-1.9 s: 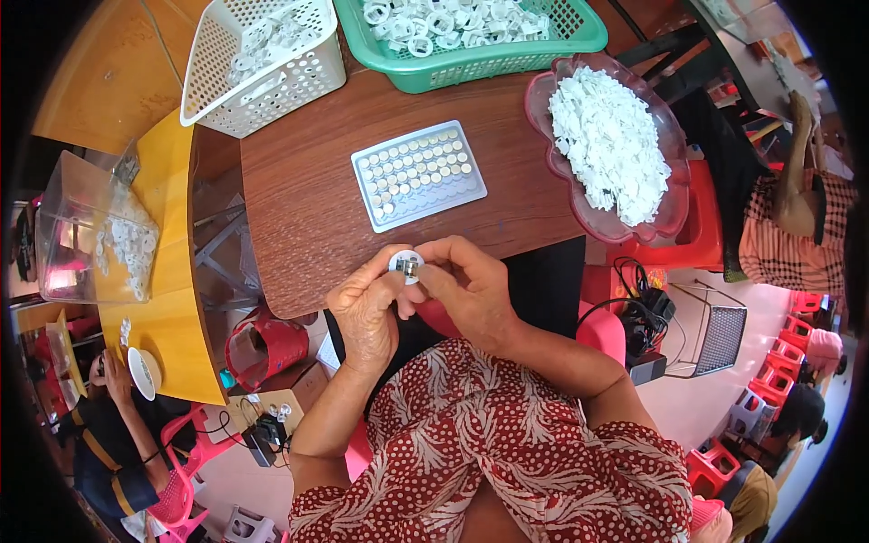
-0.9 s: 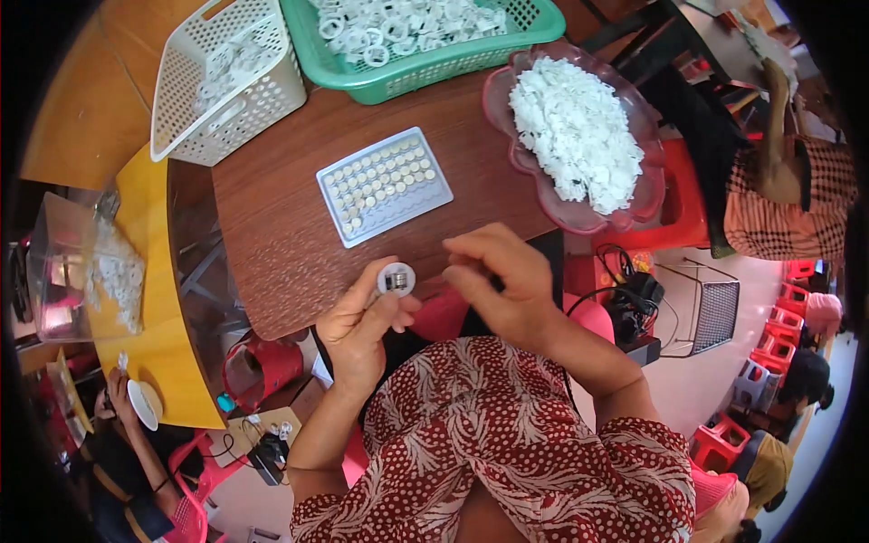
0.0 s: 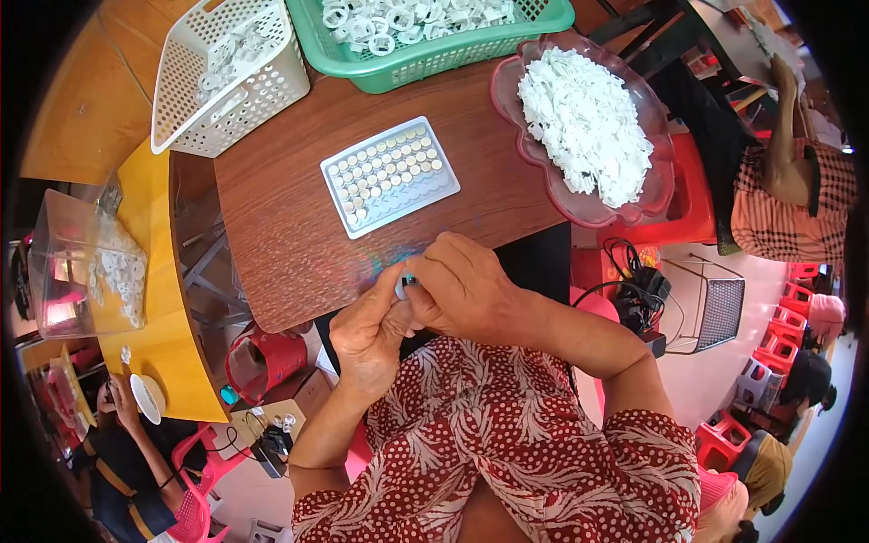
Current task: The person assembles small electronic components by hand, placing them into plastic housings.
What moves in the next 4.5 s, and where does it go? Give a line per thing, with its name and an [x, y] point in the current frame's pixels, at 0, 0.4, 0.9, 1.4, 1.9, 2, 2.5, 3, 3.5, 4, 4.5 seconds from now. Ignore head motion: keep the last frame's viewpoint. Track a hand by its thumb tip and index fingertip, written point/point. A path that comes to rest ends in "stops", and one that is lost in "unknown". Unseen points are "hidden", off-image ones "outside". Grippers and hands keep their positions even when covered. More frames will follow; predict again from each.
white plastic LED ring housing: [405, 285] [404, 286] [391, 292] [398, 286] [399, 283] [401, 281] [403, 281] [408, 277] [421, 263] [416, 273] [409, 275]
small white plastic cover: hidden hidden hidden hidden [570, 193] [569, 190] [566, 201] [569, 212] [481, 241] [432, 268] hidden
left hand: [413, 304]/[401, 262] [392, 285]/[396, 266] [388, 285]/[388, 271] [394, 283]/[394, 265] [394, 281]/[395, 264] [396, 280]/[397, 263] [400, 280]/[402, 264] [403, 274]/[405, 259] [421, 277]/[419, 245] [418, 288]/[413, 253] [417, 288]/[411, 251]
right hand: [417, 286]/[414, 265] [428, 288]/[418, 268] [610, 197]/[610, 184] [579, 197]/[576, 195] [572, 236]/[581, 200] [571, 243]/[578, 201] [568, 237]/[575, 209] [574, 230]/[585, 213] [494, 241]/[499, 234] [445, 264]/[443, 255] [427, 272]/[429, 265]

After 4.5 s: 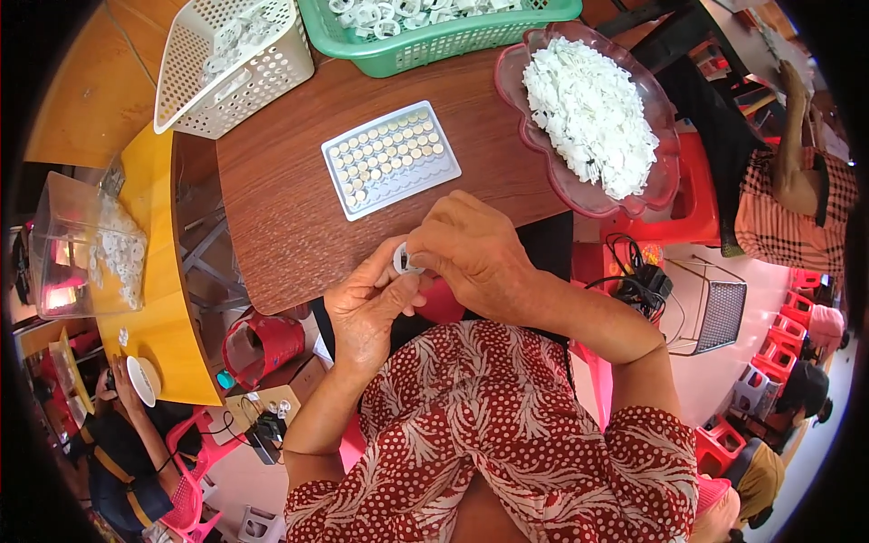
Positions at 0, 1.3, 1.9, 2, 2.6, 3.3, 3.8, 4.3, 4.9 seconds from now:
white plastic LED ring housing: [406, 259] [405, 266] [407, 268] [409, 268] [399, 278] [331, 216] hidden hidden hidden
left hand: [413, 273]/[408, 234] [413, 275]/[412, 241] [406, 273]/[410, 247] [401, 271]/[408, 250] [393, 281]/[394, 258] [313, 209]/[322, 191] [218, 84]/[198, 61] [304, 181]/[293, 151] [347, 171]/[354, 146]
right hand: [423, 256]/[425, 249] [416, 281]/[415, 258] [422, 268]/[423, 247] [424, 266]/[423, 248] [409, 280]/[416, 271] [395, 211]/[395, 200] [404, 29]/[402, 30] [392, 57]/[390, 53] [392, 122]/[398, 127]

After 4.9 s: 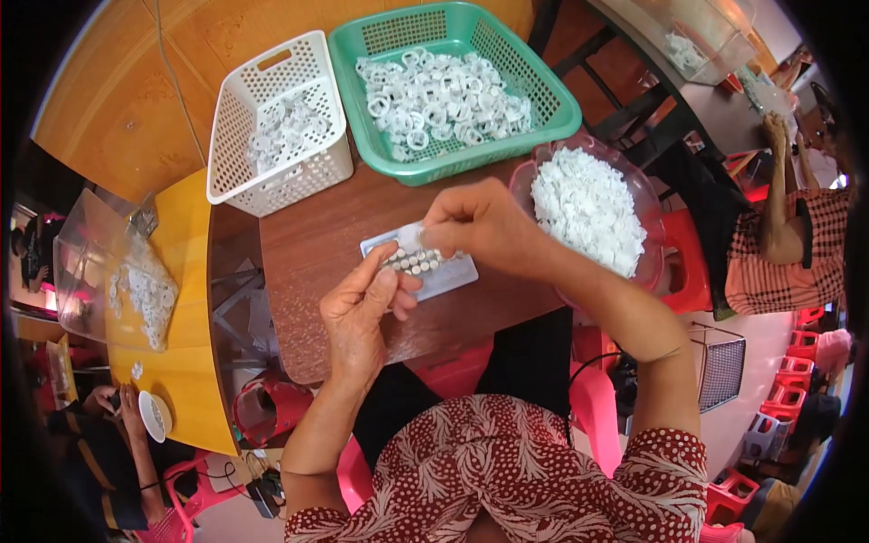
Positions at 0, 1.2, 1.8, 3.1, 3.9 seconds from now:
white plastic LED ring housing: [411, 238] [423, 345] [430, 354] [388, 342] [407, 339]
left hand: [390, 272]/[394, 248] [408, 346]/[417, 323] [414, 345]/[432, 333] [368, 336]/[393, 325] [390, 339]/[407, 321]
right hand: [428, 234]/[433, 238] [438, 357]/[438, 340] [440, 347]/[433, 339] [422, 299]/[425, 297] [426, 332]/[422, 327]

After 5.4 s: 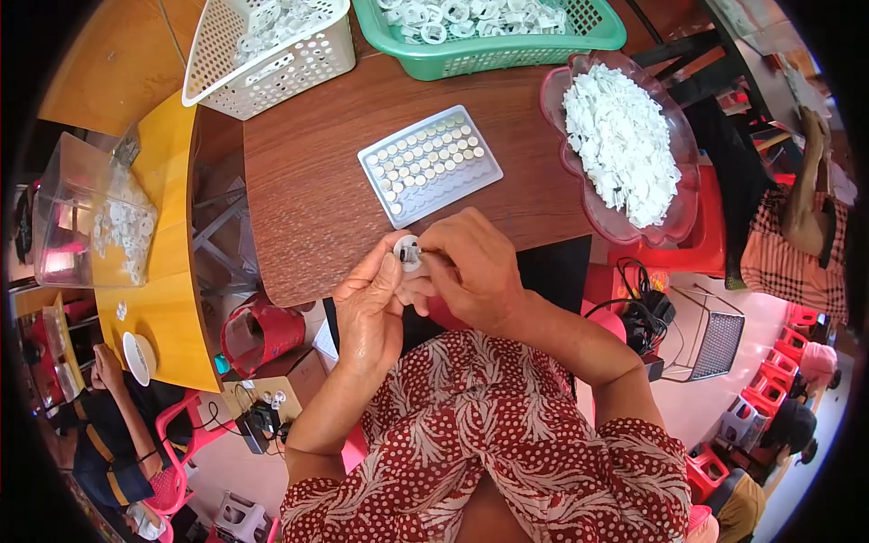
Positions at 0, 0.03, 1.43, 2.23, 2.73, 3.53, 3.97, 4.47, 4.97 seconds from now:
white plastic LED ring housing: [409, 252] [409, 252] [411, 263] [386, 259] [370, 257] [379, 252] [397, 256] [394, 263] [398, 265]
silver button cell battery: [414, 251] [414, 251] [415, 263] [388, 261] [372, 260] [380, 255] hidden hidden hidden
silver button cell battery: hidden hidden hidden hidden hidden [395, 228] [399, 255] [398, 263] [399, 265]
right hand: [430, 256]/[430, 247] [431, 254]/[430, 245] [417, 257]/[423, 245] [411, 215]/[412, 213] [401, 210]/[409, 208] [410, 224]/[412, 223] [414, 261]/[415, 250] [410, 279]/[415, 263] [412, 275]/[415, 266]

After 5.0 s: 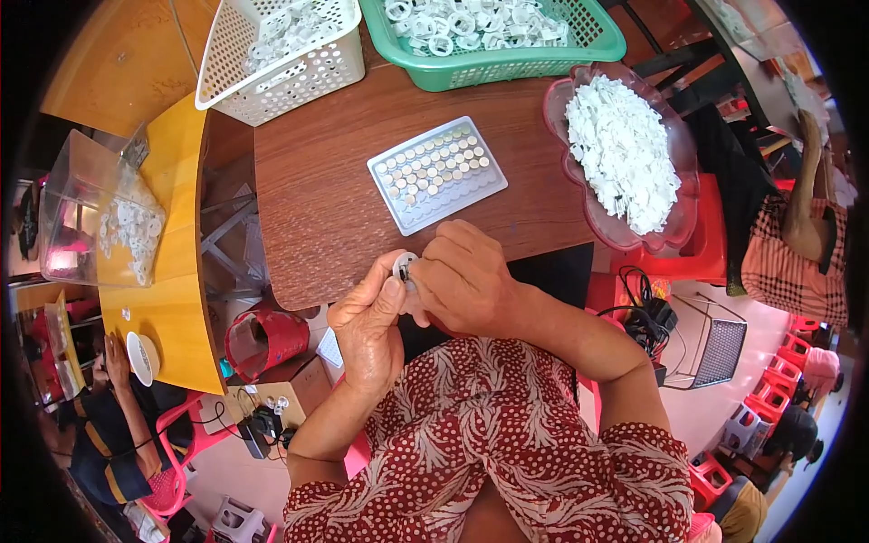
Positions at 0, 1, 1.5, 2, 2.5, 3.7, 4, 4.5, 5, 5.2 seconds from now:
left hand: [395, 275]/[408, 254] [397, 280]/[407, 254] [401, 282]/[406, 253] [401, 282]/[403, 252] [394, 272]/[406, 246] [400, 276]/[407, 253] [409, 266]/[416, 249] [392, 270]/[398, 258] [412, 270]/[416, 253] [414, 272]/[417, 253]
right hand: [420, 280]/[423, 271] [423, 287]/[426, 272] [425, 268]/[423, 258] [415, 272]/[413, 261] [410, 264]/[415, 254] [423, 280]/[430, 268] [431, 275]/[434, 267] [577, 234]/[581, 221] [597, 193]/[609, 194] [608, 186]/[617, 189]

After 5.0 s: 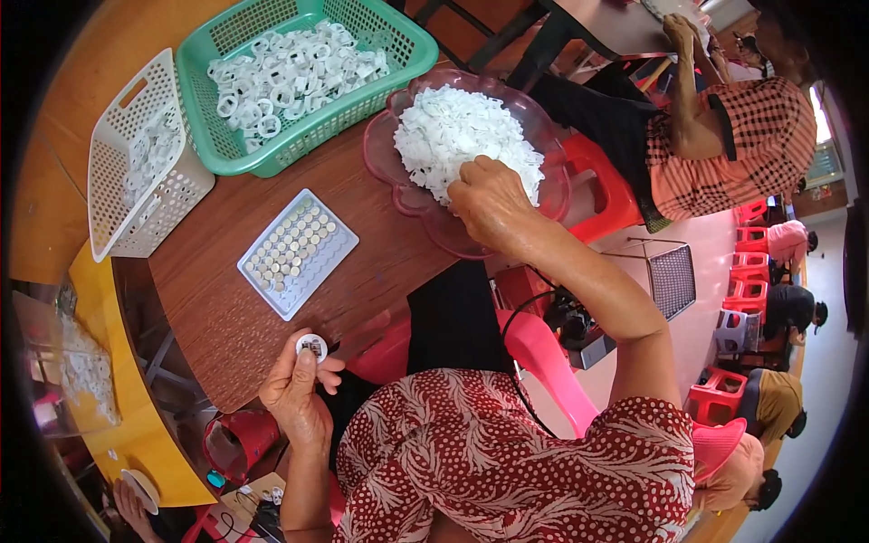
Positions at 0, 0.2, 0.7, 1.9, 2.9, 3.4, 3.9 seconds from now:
white plastic LED ring housing: [311, 349] [312, 347] [301, 314] [309, 335] [307, 338] stops
small white plastic cover: hidden [459, 210] [343, 305] [309, 341] hidden hidden [313, 344]
left hand: [304, 349]/[306, 330] [307, 349]/[307, 330] [330, 339]/[294, 294] [323, 347]/[300, 313] [322, 345]/[303, 312] [314, 347]/[309, 319] [305, 350]/[305, 325]
right hand: [454, 206]/[467, 202] [460, 196]/[470, 195] [353, 295]/[358, 299] [317, 338]/[309, 327] [328, 352]/[319, 331] [326, 349]/[302, 328] [320, 342]/[322, 329]

